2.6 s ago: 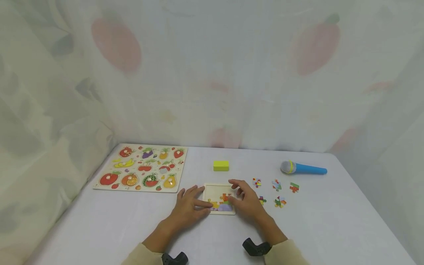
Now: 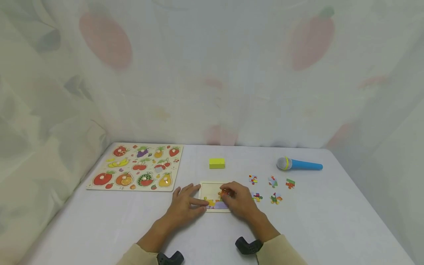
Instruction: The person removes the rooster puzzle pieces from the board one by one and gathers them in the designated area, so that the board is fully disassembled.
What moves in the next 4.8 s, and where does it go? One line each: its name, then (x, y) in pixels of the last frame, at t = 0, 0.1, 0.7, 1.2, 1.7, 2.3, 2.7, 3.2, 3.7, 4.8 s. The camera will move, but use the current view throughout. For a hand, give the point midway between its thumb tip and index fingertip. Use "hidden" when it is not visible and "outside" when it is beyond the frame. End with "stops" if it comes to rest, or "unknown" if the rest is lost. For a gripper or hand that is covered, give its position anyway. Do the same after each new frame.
orange and green puzzle piece: (224, 194) (224, 193) (229, 187) (241, 183) (269, 185) (293, 190) (297, 195) (294, 201) stops
right hand: (216, 193) (217, 192) (226, 183) (239, 180) (268, 181) (294, 187) (295, 192) (292, 197) stops

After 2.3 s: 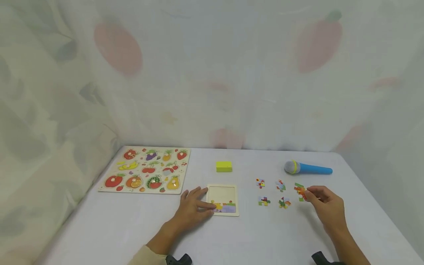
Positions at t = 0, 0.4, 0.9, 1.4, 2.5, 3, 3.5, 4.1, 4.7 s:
orange and green puzzle piece: (301, 194) (306, 200) (302, 205) stops
left hand: (209, 211) (209, 212) (209, 211) (209, 210) (207, 203) stops
right hand: (302, 191) (304, 197) (300, 202) (301, 201) (299, 199) (301, 197) (296, 190) (252, 179) (219, 186)

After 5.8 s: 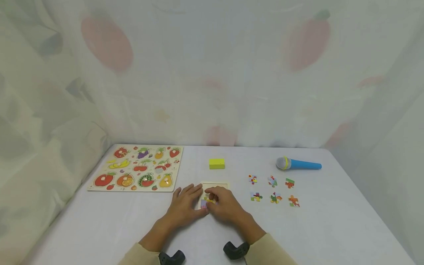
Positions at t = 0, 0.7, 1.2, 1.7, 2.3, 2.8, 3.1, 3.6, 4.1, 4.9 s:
lilac corner puzzle piece: (204, 203) (205, 203) (205, 202) (205, 201) (207, 198) (215, 187) (223, 184) (246, 190) (258, 207) (258, 218)
right hand: (202, 199) (200, 201) (200, 200) (199, 200) (203, 194) (212, 184) (221, 181) (243, 187) (254, 203) (252, 214)

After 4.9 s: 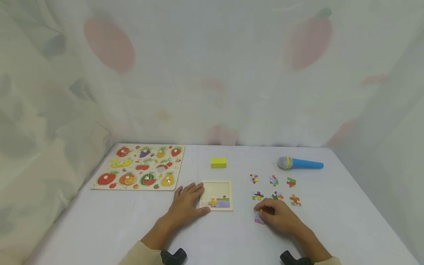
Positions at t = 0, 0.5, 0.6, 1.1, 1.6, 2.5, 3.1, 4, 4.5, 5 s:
right hand: (253, 213) (251, 209) (250, 207) (252, 203) (252, 200) (235, 187) (211, 184) (209, 196) (208, 200) (207, 201)

